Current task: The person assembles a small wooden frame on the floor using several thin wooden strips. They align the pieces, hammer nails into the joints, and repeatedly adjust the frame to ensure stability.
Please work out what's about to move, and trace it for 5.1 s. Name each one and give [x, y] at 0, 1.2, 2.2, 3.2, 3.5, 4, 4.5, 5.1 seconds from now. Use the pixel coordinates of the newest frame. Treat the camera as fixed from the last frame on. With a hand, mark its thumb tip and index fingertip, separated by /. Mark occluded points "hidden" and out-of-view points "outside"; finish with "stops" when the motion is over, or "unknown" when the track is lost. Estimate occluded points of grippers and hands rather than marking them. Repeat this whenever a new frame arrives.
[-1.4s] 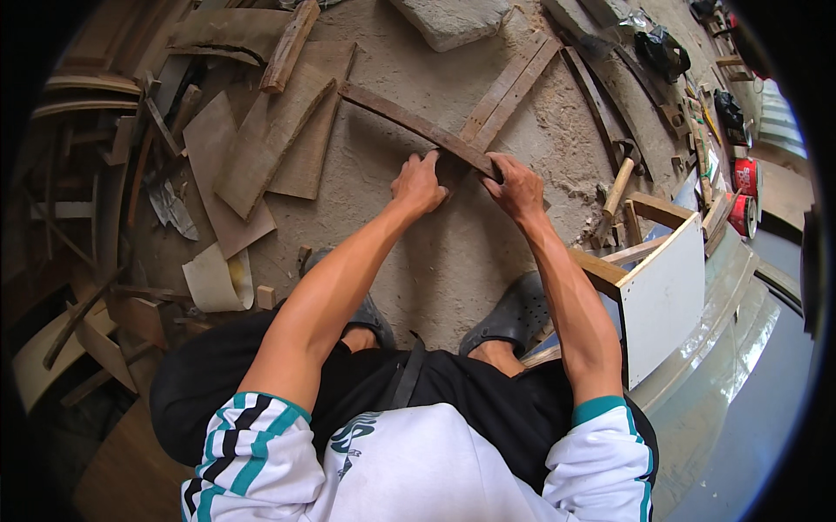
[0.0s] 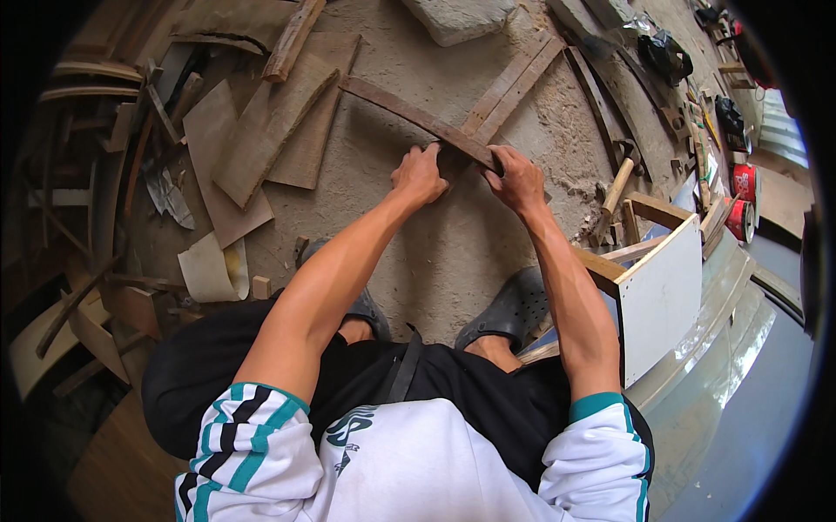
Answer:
reddish-brown wooden strip: [421, 120] [422, 119] [440, 129] [571, 115] [580, 140] [570, 152] stops
left hand: [446, 184]/[434, 148] [435, 165]/[437, 129] [428, 131]/[455, 106] [460, 141]/[441, 99] [460, 145]/[449, 118] [457, 145]/[443, 107] [460, 164]/[442, 113] [458, 168]/[462, 110]
right hand: [486, 171]/[492, 149] [484, 172]/[490, 151] [479, 168]/[491, 148] [565, 171]/[582, 171] [557, 182]/[578, 184] [471, 170]/[479, 151] [470, 167]/[472, 154] [621, 98]/[620, 98]

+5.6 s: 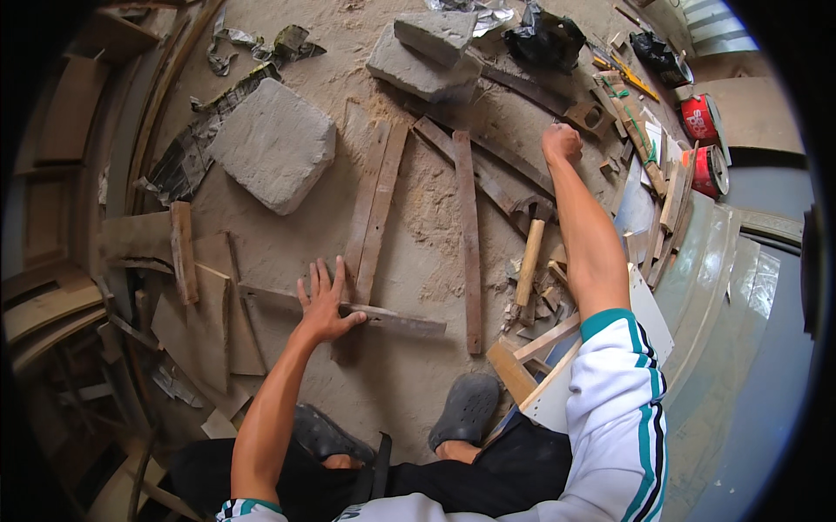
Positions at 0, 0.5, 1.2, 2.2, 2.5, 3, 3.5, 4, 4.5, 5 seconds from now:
left hand: [367, 321]/[337, 260] [366, 318]/[335, 256] [534, 179]/[533, 134] [528, 177]/[522, 139] [463, 172]/[454, 152] [307, 239]/[302, 232] [351, 314]/[338, 298] stops
right hand: [550, 123]/[555, 126] [551, 117]/[553, 120] [547, 136]/[548, 115] [537, 137]/[540, 131] [498, 161]/[493, 156] [408, 230]/[397, 225] [384, 253]/[395, 247] [374, 261]/[386, 253] [374, 263]/[386, 252] [378, 257]/[388, 248]

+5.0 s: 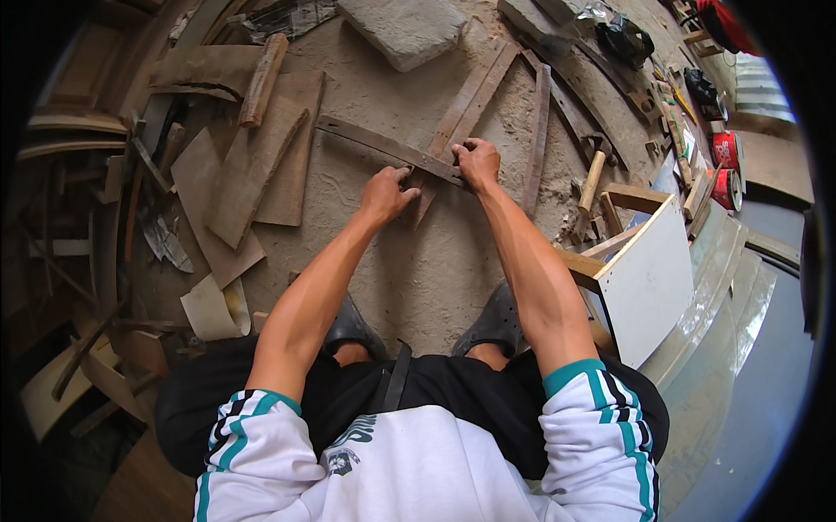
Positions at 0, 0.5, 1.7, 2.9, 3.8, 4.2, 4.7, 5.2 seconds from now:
left hand: [417, 194]/[405, 172] [398, 230]/[408, 183] [420, 168]/[378, 150] unknown
right hand: [454, 146]/[461, 145] [450, 147]/[456, 146] [450, 146]/[458, 143] [457, 168]/[454, 167] [447, 165]/[444, 166] [443, 172]/[443, 168] [446, 175]/[447, 175] [453, 170]/[450, 168]

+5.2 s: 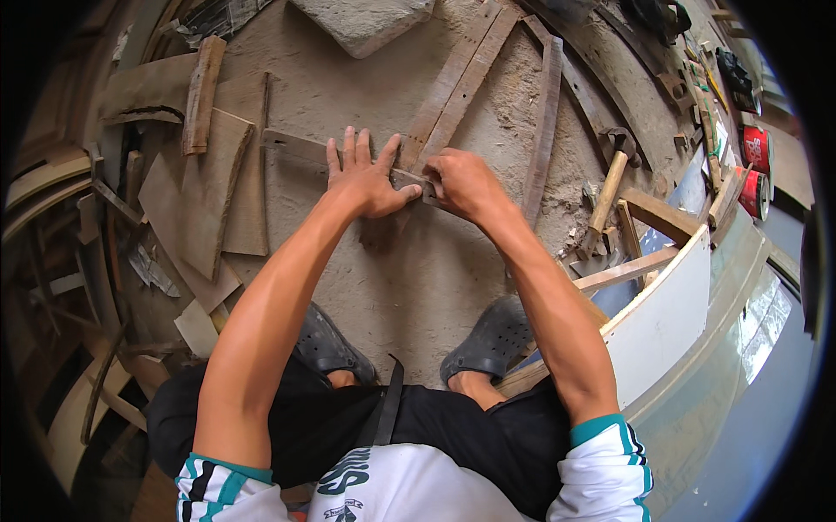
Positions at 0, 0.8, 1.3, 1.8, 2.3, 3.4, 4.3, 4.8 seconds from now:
right hand: [437, 178]/[433, 174] [442, 188]/[440, 186] [424, 177]/[422, 173] [459, 187]/[456, 186] [444, 203]/[450, 202] [417, 208]/[416, 206] [436, 225]/[432, 217] [414, 213]/[417, 208]

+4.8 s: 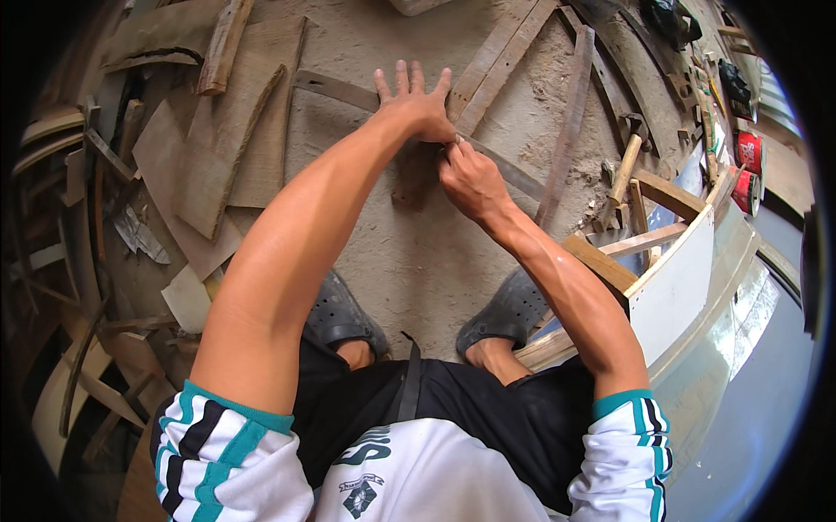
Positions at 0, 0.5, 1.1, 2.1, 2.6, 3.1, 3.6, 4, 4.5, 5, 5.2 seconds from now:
cross-shaped wooden frame: [440, 128] [440, 128] [440, 128] [440, 128] [440, 128] [430, 130] [428, 127] [426, 124] [388, 93] [327, 141] [327, 142]
left hand: [455, 141]/[443, 70] [460, 146]/[454, 66] [456, 142]/[445, 66] [458, 137]/[406, 66] [454, 140]/[365, 112] [442, 128]/[381, 122] [401, 101]/[376, 117] [394, 92]/[381, 109] [339, 50]/[321, 71] [284, 99]/[279, 114] [279, 103]/[277, 117]
right hand: [448, 171]/[451, 167] [479, 196]/[482, 193] [445, 173]/[448, 166] [591, 161]/[591, 154] [580, 149]/[579, 150] [614, 110]/[613, 106] [571, 107]/[576, 116] [505, 149]/[533, 119] [505, 128]/[504, 136] [429, 130]/[459, 158] [440, 130]/[460, 146]

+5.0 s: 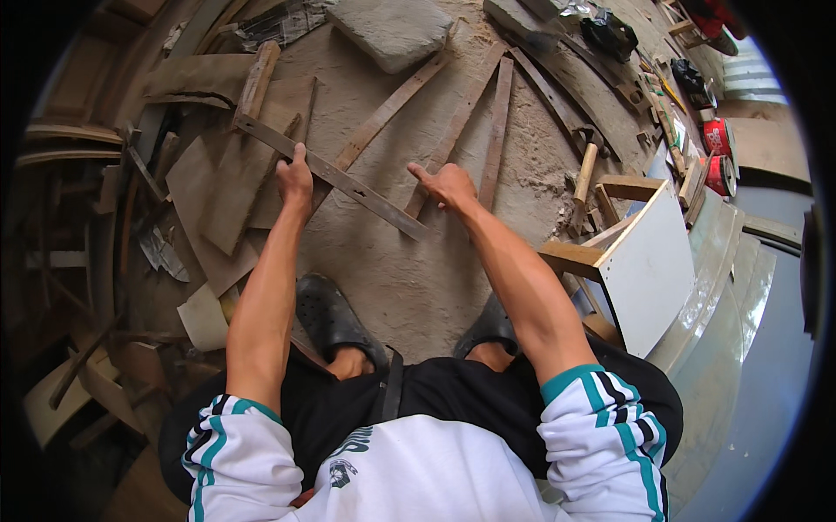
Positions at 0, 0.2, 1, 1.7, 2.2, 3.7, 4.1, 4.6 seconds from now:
cross-shaped wooden frame: [333, 175] [333, 175] [313, 78] [289, 127] [306, 131] [314, 123] [318, 135] [344, 82]
light brown wooden strip: [452, 133] [459, 130] [474, 123] [459, 123] [457, 125] [466, 119] [435, 139] [435, 139]
left hand: [300, 141]/[294, 157] [295, 144]/[293, 159] [267, 75]/[275, 96] [244, 130]/[257, 147] [259, 126]/[269, 138] [243, 112]/[260, 110] [258, 102]/[290, 107] [336, 69]/[340, 71]
right hand: [414, 166]/[443, 190] [424, 166]/[443, 180] [464, 176]/[480, 178] [442, 188]/[462, 175] [436, 191]/[464, 176] [466, 166]/[484, 158] [447, 60]/[460, 36] [377, 80]/[388, 67]

